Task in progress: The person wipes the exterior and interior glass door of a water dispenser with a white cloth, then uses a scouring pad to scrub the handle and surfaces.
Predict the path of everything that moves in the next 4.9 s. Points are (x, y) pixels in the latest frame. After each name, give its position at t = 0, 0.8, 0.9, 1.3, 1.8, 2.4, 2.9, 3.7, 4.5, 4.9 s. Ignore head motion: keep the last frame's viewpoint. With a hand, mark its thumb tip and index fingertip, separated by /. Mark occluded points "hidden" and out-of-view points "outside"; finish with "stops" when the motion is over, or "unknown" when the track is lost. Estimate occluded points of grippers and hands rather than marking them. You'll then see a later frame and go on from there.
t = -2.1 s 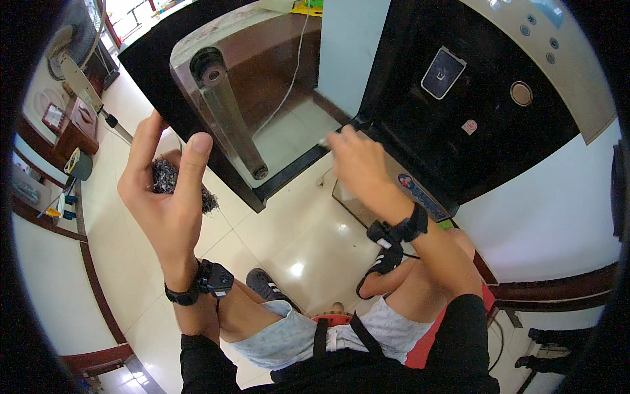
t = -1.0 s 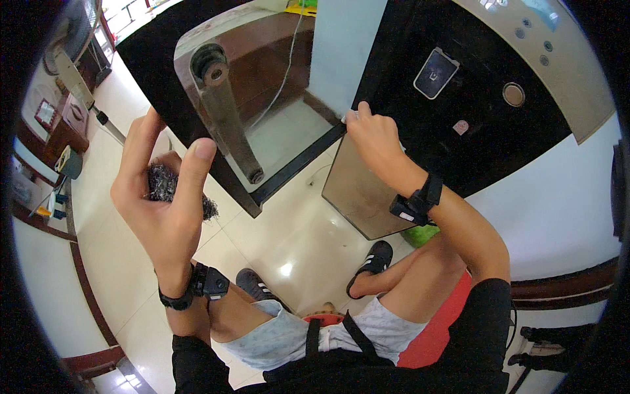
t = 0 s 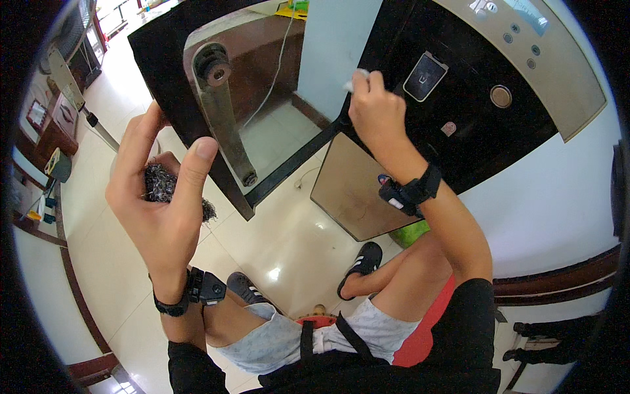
white cleaning cloth: (352, 83) (272, 184) (273, 178) (252, 246) (244, 195) (235, 233) (209, 114) (234, 113) (345, 47) (362, 33)
steel wool scouring pad: (165, 186) (157, 185) (150, 182) (145, 183) (150, 183) (152, 189) (143, 178) (155, 187) (175, 209) (178, 211)
black-framed glass dispenser door: (254, 94) (248, 93) (245, 89) (241, 86) (246, 86) (278, 71) (276, 69) (282, 63) (287, 89) (293, 87)
left hand: (201, 145)/(167, 100) (191, 139)/(156, 112) (186, 137)/(153, 115) (176, 132)/(142, 117) (171, 126)/(152, 128) (175, 133)/(155, 151) (160, 146)/(148, 119) (187, 144)/(168, 125) (225, 161)/(190, 149) (222, 165)/(193, 125)
right hand: (359, 89)/(362, 85) (285, 183)/(282, 172) (286, 180)/(284, 169) (250, 201)/(249, 191) (247, 199)/(250, 196) (231, 179)/(236, 188) (195, 77)/(199, 70) (224, 111)/(231, 75) (380, 15)/(393, 4) (372, 30)/(388, 13)

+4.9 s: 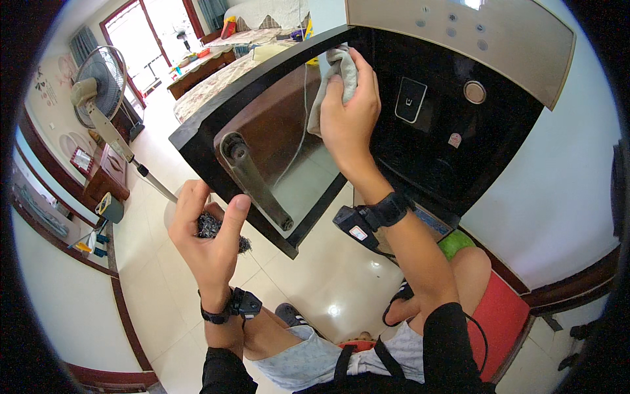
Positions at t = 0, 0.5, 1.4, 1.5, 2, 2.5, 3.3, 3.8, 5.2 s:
white cleaning cloth: (333, 79) (239, 161) (401, 184) (428, 215) (491, 291) (470, 309) (422, 299) (394, 292) (415, 199)
steel wool scouring pad: (212, 227) (210, 225) (289, 262) (322, 261) hidden hidden (491, 258) (488, 254) hidden
black-framed glass dispenser door: (281, 138) (283, 124) (323, 151) (365, 146) (419, 129) (434, 144) (440, 143) (438, 145) (484, 137)
left hand: (239, 196)/(219, 172) (238, 192)/(217, 192) (346, 245)/(291, 206) (380, 248)/(329, 202) (467, 286)/(472, 222) (463, 295)/(488, 260) (461, 323)/(446, 290) (380, 299)/(388, 278) (408, 212)/(403, 197)
right hand: (339, 74)/(349, 54) (252, 156)/(235, 139) (417, 145)/(409, 143) (445, 171)/(433, 152) (496, 285)/(488, 201) (462, 302)/(457, 242) (507, 254)/(481, 252) (488, 261)/(480, 243) (515, 255)/(507, 236)

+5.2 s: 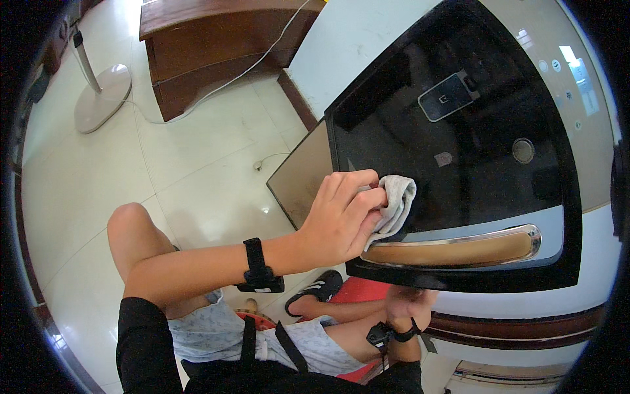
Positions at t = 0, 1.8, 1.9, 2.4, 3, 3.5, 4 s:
white cleaning cloth: (394, 205) (437, 118) (465, 139) (424, 35) (466, 58) (518, 205) (443, 190)
black-framed glass dispenser door: (458, 167) (458, 176) (458, 175) (447, 161) (445, 164) (451, 152) (450, 162)
left hand: (374, 214)/(383, 197) (425, 129)/(430, 96) (445, 154)/(457, 115) (417, 24)/(409, 13) (484, 54)/(469, 42) (486, 199)/(518, 193) (418, 214)/(450, 219)
right hand: (437, 287)/(435, 266) (390, 277)/(390, 262) (390, 277)/(390, 262) (390, 275)/(387, 257) (390, 284)/(378, 252) (411, 272)/(405, 250) (410, 269)/(401, 247)

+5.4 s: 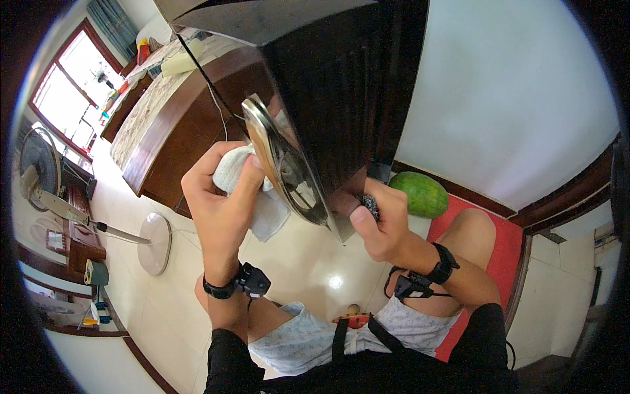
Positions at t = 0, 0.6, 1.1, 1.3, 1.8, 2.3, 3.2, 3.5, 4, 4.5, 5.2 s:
white cleaning cloth: (251, 187) (240, 188) (234, 202) (240, 199) (237, 184) (236, 185) (257, 180) (259, 186) (244, 191) (268, 185) (256, 186)
steel wool scouring pad: (369, 206) (364, 211) (356, 221) (362, 217) (361, 215) (362, 215) (374, 199) stops
black-framed glass dispenser door: (281, 108) (272, 113) (256, 131) (272, 118) (255, 123) (256, 122) (285, 112) (286, 113) (290, 108) (313, 97) (313, 92)
left hand: (259, 158)/(250, 152) (286, 197)/(247, 154) (269, 210)/(235, 163) (278, 210)/(239, 164) (229, 179)/(239, 156) (240, 176)/(249, 155) (269, 182)/(275, 153) (272, 186)/(280, 159) (262, 205)/(249, 149) (295, 215)/(274, 187) (296, 217)/(302, 211)
right hand: (350, 208)/(346, 194) (342, 217)/(342, 200) (332, 228)/(334, 212) (337, 222)/(339, 206) (339, 222)/(339, 206) (340, 220)/(338, 205) (354, 204)/(352, 189) (355, 203)/(353, 191) (353, 208)/(350, 194) (359, 205)/(345, 189) (357, 207)/(345, 188)

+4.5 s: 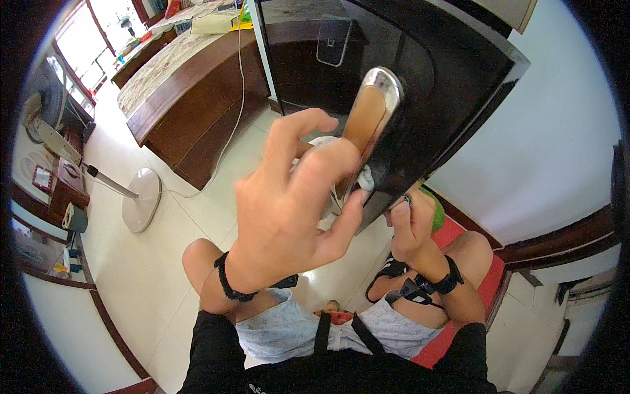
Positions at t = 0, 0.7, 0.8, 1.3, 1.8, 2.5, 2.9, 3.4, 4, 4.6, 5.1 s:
white cleaning cloth: (330, 158) (310, 157) (305, 162) (302, 148) (298, 148) (321, 142) (328, 139) (355, 135) (385, 127) (384, 125) (385, 98)
steel wool scouring pad: (406, 201) (403, 199) (404, 200) (407, 197) (401, 198) hidden hidden (438, 198) (413, 173) (416, 166) (440, 152)
black-framed glass dispenser door: (369, 89) (368, 85) (369, 88) (368, 85) (362, 82) (375, 91) (377, 88) (374, 65) stops
left hand: (343, 194)/(344, 160) (340, 197)/(356, 192) (335, 209)/(353, 202) (337, 225)/(345, 217) (342, 211)/(324, 217) (346, 232)/(341, 227) (351, 228)/(347, 222) (346, 154)/(345, 133) (371, 141)/(388, 121) (367, 127)/(381, 110) (369, 101)/(378, 79)
right hand: (394, 200)/(378, 183) (391, 202)/(378, 182) (391, 200)/(379, 185) (393, 198)/(382, 185) (388, 197)/(374, 186) (398, 192)/(386, 182) (404, 183)/(392, 174) (423, 182)/(435, 180) (410, 166)/(419, 141) (421, 161)/(420, 140) (434, 143)/(439, 129)

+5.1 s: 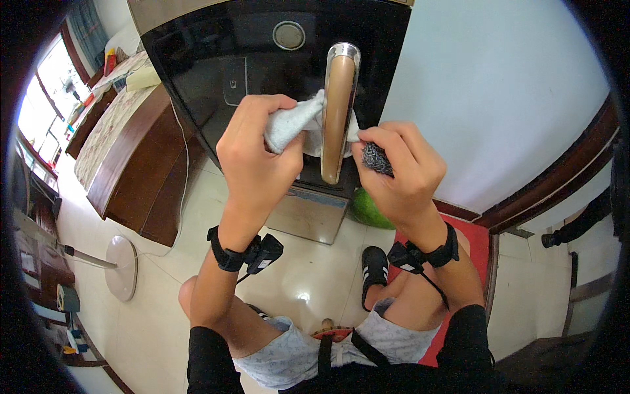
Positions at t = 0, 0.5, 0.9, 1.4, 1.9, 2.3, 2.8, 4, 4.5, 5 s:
white cleaning cloth: (300, 123) (307, 116) (313, 114) (315, 136) (317, 136) (364, 132) (374, 120) (416, 208) (392, 222) (387, 211)
steel wool scouring pad: (377, 159) (385, 142) (376, 162) (386, 176) (390, 155) (440, 145) (478, 117) (465, 179) (441, 205) (420, 210)
left hand: (289, 129)/(290, 105) (302, 121)/(305, 90) (312, 125)/(307, 111) (312, 149)/(302, 117) (299, 157)/(290, 130) (302, 142)/(292, 120) (309, 149)/(299, 146) (400, 245)/(374, 204) (366, 215)/(387, 195) (381, 210)/(384, 210)
right hand: (369, 150)/(369, 135) (368, 138)/(371, 123) (363, 158)/(372, 148) (371, 176)/(381, 167) (368, 139)/(382, 140) (414, 119)/(423, 124) (452, 81)/(460, 87) (441, 172)/(441, 177) (430, 233)/(418, 217) (395, 253)/(383, 203)

